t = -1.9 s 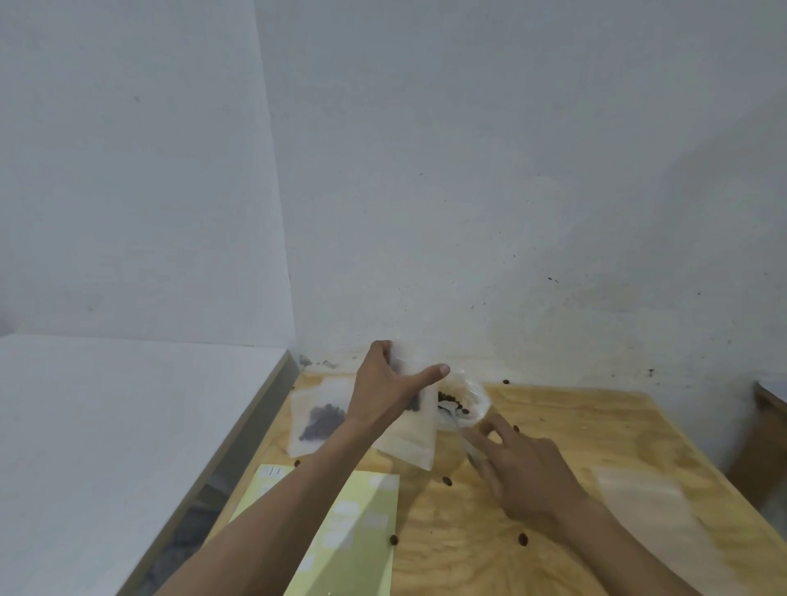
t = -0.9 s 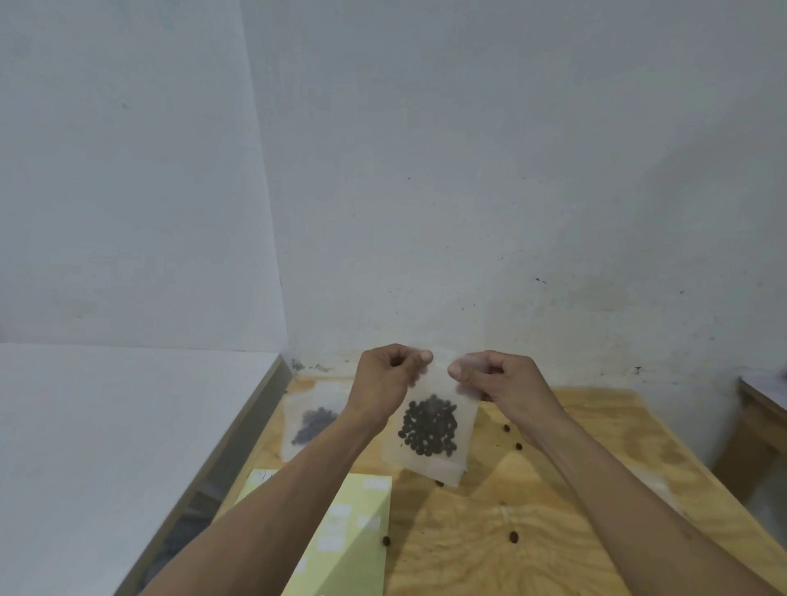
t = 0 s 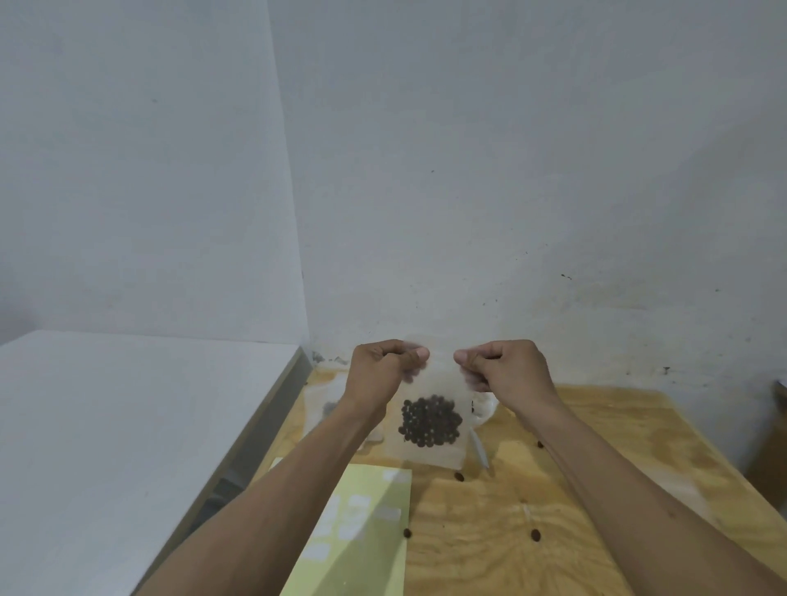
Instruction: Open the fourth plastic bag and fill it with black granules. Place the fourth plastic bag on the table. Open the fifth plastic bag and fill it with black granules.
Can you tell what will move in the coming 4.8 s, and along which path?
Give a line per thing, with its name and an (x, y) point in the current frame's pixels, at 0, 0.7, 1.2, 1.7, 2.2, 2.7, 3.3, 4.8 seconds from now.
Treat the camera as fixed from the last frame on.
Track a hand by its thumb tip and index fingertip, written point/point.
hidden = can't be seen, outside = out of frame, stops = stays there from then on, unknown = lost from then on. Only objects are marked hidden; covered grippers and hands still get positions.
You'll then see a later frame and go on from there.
translucent plastic bag of black granules: (432, 410) (353, 394) (344, 410) stops
translucent plastic zip bag: (682, 494) (682, 494) (682, 494) (682, 494) (682, 494) (682, 494) (676, 540) (473, 434)
left hand: (424, 352)/(423, 358) (326, 365)/(328, 364) (320, 392)/(315, 394) (331, 386)/(325, 385) (334, 372)/(319, 369) (473, 357)/(471, 349) (637, 494)/(629, 490) (479, 364)/(483, 375)
right hand: (456, 352)/(459, 358) (374, 388)/(387, 378) (362, 395)/(370, 410) (362, 388)/(375, 403) (373, 380)/(383, 400) (558, 378)/(569, 406) (718, 527)/(740, 536) (511, 376)/(508, 380)

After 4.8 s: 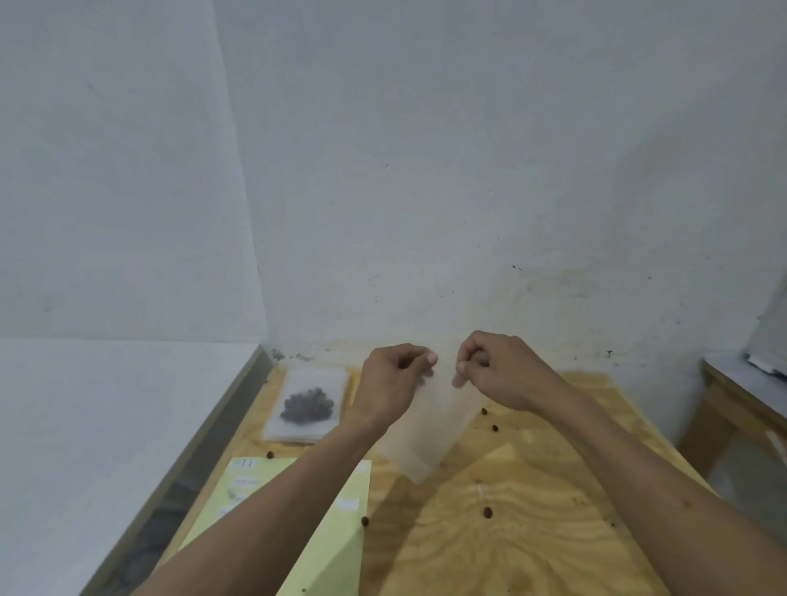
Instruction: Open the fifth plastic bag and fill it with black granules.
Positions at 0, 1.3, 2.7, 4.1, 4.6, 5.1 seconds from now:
translucent plastic zip bag: (430, 421) (399, 414) (374, 401) (382, 396) (368, 421) (367, 428)
metal spoon: (432, 424) (432, 424) (439, 384) (450, 398) (456, 379) (458, 375)
left hand: (432, 352)/(436, 362) (434, 421)/(417, 357) (413, 355)/(398, 374) (425, 359)/(405, 371) (416, 382)/(397, 386) (418, 390)/(388, 384)
right hand: (461, 363)/(459, 367) (414, 390)/(407, 389) (450, 423)/(452, 414) (484, 387)/(471, 397) (502, 371)/(486, 382) (502, 368)/(487, 379)

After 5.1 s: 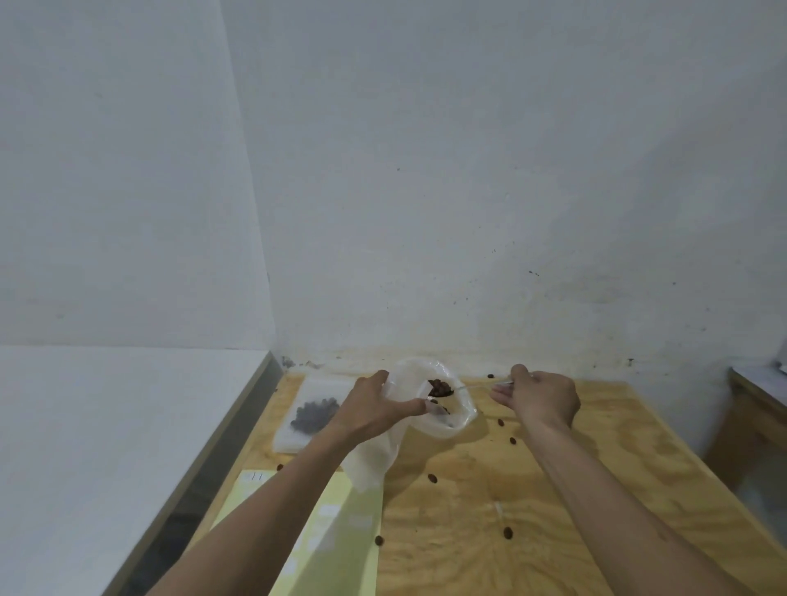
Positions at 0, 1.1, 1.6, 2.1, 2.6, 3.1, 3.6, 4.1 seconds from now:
translucent plastic zip bag: (379, 440) (385, 446) (421, 392) (386, 423) (383, 443) (388, 448) (391, 447) (396, 424)
metal spoon: (473, 386) (465, 394) (471, 415) (472, 401) (481, 393) (478, 378) (468, 382) (474, 399)
left hand: (433, 404)/(401, 395) (440, 408)/(412, 397) (474, 367)/(431, 361) (442, 394)/(422, 388) (441, 423)/(413, 413) (445, 419)/(411, 391) (444, 417)/(419, 407) (446, 399)/(427, 405)
right hand: (521, 380)/(505, 391) (483, 429)/(474, 409) (505, 399)/(488, 416) (512, 401)/(498, 405) (533, 398)/(518, 400) (527, 363)/(514, 372) (489, 375)/(484, 382) (500, 402)/(485, 419)

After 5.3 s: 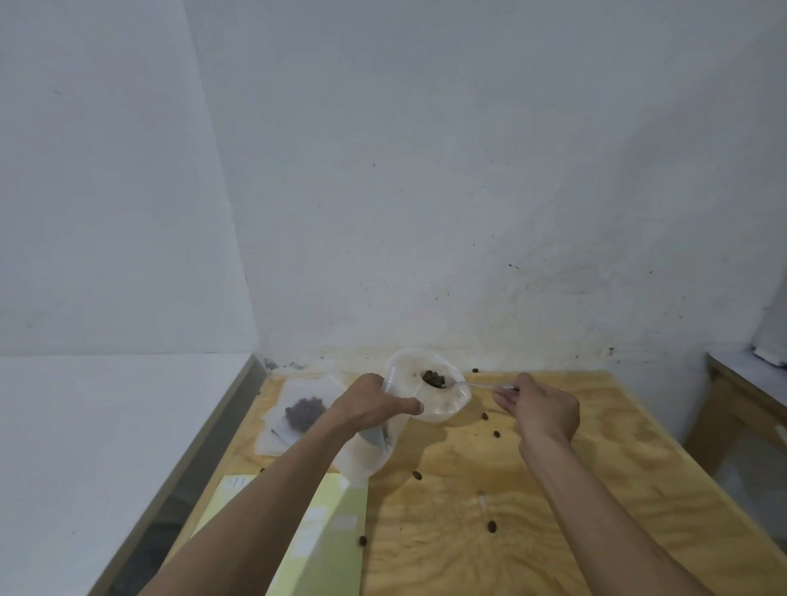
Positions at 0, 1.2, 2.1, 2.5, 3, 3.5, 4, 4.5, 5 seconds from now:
translucent plastic zip bag: (371, 439) (375, 446) (383, 430) (370, 430) (377, 433) (383, 442) (378, 431) (367, 424) (395, 425)
metal spoon: (471, 385) (437, 389) (451, 388) (453, 388) (465, 383) (467, 364) (465, 354) (443, 415) (445, 421)
left hand: (422, 408)/(399, 405) (423, 419)/(405, 416) (428, 405)/(418, 400) (413, 399)/(400, 401) (420, 394)/(404, 405) (434, 402)/(418, 392) (415, 379)/(380, 368) (400, 366)/(370, 360) (448, 382)/(389, 345)
right hand: (519, 391)/(506, 392) (454, 396)/(445, 398) (483, 379)/(465, 399) (494, 392)/(479, 394) (524, 389)/(504, 393) (522, 359)/(504, 376) (510, 338)/(491, 346) (459, 446)/(444, 428) (438, 344)/(430, 349)

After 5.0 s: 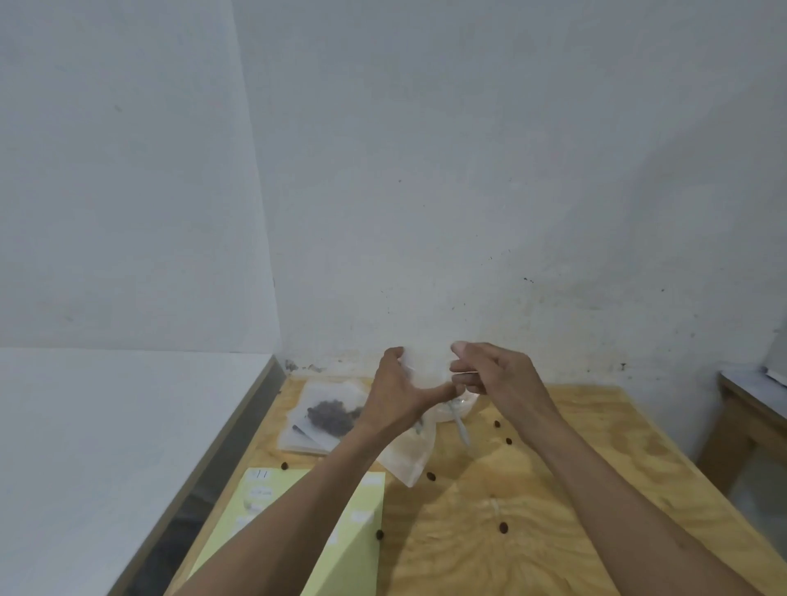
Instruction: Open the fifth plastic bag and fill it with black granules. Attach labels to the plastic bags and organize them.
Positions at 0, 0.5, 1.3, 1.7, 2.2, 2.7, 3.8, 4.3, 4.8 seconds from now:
translucent plastic zip bag: (414, 424) (439, 409) (443, 417) (430, 409) (394, 394) (311, 398) (238, 425) (238, 426) (283, 421)
left hand: (466, 386)/(409, 350) (414, 348)/(417, 360) (427, 361)/(427, 370) (416, 351)/(417, 359) (380, 348)/(384, 356) (282, 376)/(290, 380) (204, 404)/(213, 401) (208, 404)/(215, 404) (257, 402)/(265, 398)
right hand: (457, 349)/(450, 353) (472, 347)/(468, 336) (446, 362)/(453, 342) (444, 353)/(448, 357) (429, 351)/(429, 356) (362, 418)/(359, 412) (276, 506)/(277, 499) (276, 485)/(278, 493) (301, 402)/(307, 394)

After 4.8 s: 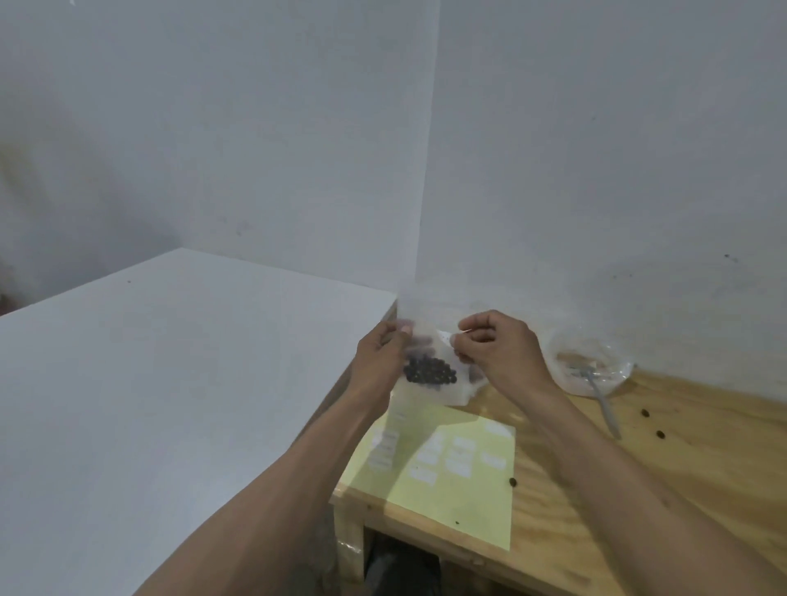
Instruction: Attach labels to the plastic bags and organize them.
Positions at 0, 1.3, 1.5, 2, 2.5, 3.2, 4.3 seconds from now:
translucent plastic zip bag: (433, 353) (505, 360) (511, 360) (526, 361) (554, 363) (770, 428) (777, 436)
small white sticker label: hidden (501, 327) (509, 328) (526, 335) (558, 334) (772, 402) (775, 423)
left hand: (410, 330)/(415, 329) (503, 327)/(500, 330) (508, 327)/(503, 330) (521, 338)/(522, 342) (547, 334)/(542, 337) (737, 421)/(721, 403) (750, 378)/(716, 364)
right hand: (455, 339)/(461, 333) (517, 328)/(538, 310) (525, 321)/(559, 315) (541, 333)/(547, 325) (583, 357)/(577, 361) outside outside

